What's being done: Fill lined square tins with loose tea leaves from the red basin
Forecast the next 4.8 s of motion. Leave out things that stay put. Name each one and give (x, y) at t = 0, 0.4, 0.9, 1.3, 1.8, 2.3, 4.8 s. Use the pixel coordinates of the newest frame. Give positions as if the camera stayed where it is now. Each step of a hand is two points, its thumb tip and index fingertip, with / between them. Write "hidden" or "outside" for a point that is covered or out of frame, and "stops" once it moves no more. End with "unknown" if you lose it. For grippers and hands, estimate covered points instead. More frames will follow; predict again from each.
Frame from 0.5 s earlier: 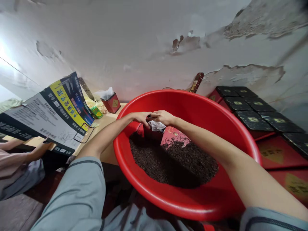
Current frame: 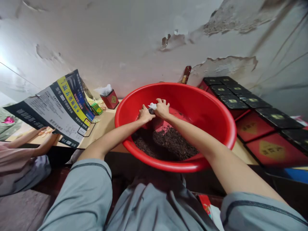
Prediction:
red and black square tin: (154, 120) (161, 123) (158, 119) (158, 118) (162, 113) (160, 118) (161, 115)
clear plastic liner bag: (153, 107) (159, 104) (158, 109) (155, 109) (164, 104) (161, 107) (162, 109)
right hand: (152, 107)/(152, 107) (159, 105)/(162, 105) (159, 110)/(153, 106) (153, 107)/(150, 105) (162, 102)/(161, 103) (160, 104)/(162, 106) (171, 118)/(167, 119)

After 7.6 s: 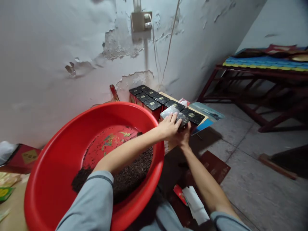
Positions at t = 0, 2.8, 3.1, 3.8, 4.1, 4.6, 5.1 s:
red and black square tin: (23, 158) hidden outside (107, 145) stops
clear plastic liner bag: (6, 151) hidden outside (97, 138) (97, 138) (94, 140) (95, 137)
right hand: (167, 132)/(171, 121) (28, 158)/(24, 157) (15, 134)/(17, 125) (111, 133)/(112, 133) (109, 139)/(107, 135) (105, 137)/(102, 139) (108, 128)/(107, 127)

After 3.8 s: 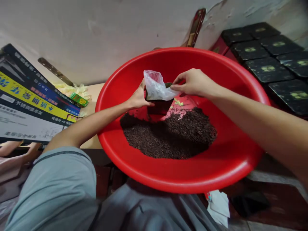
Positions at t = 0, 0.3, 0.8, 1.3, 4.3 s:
clear plastic liner bag: (158, 87) (158, 86) (155, 87) (156, 84) (159, 105)
left hand: (157, 105)/(153, 77) (147, 74)/(145, 68) (145, 87)/(139, 90) (134, 92)/(142, 79) unknown
right hand: (172, 89)/(172, 89) (166, 94)/(164, 88) (162, 90)/(156, 92) (171, 80)/(168, 78) (169, 115)/(163, 100)

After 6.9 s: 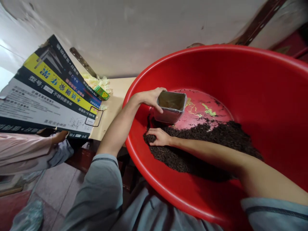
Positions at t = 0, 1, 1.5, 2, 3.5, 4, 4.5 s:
handful of dark tea leaves: (150, 138) (177, 85) (174, 89) (168, 99) hidden hidden hidden
handful of dark tea leaves: hidden hidden hidden hidden (155, 143) (155, 133) (173, 87)
left hand: (162, 112)/(168, 92) (160, 94)/(164, 91) stops
right hand: (148, 143)/(145, 138) (167, 91)/(172, 85) (166, 96)/(169, 89) (164, 102)/(164, 99) (151, 148)/(148, 142) (151, 138)/(149, 135) (163, 96)/(167, 87)

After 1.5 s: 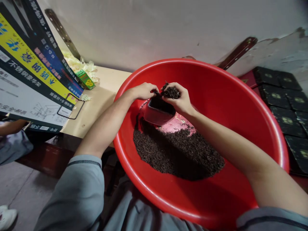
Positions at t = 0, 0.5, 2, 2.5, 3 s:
handful of dark tea leaves: (171, 93) (161, 102) hidden hidden hidden
handful of dark tea leaves: hidden hidden (141, 144) (144, 134) (172, 92)
right hand: (162, 98)/(166, 92) (157, 104)/(157, 101) (137, 149)/(135, 142) (140, 139)/(138, 135) (161, 98)/(165, 90)

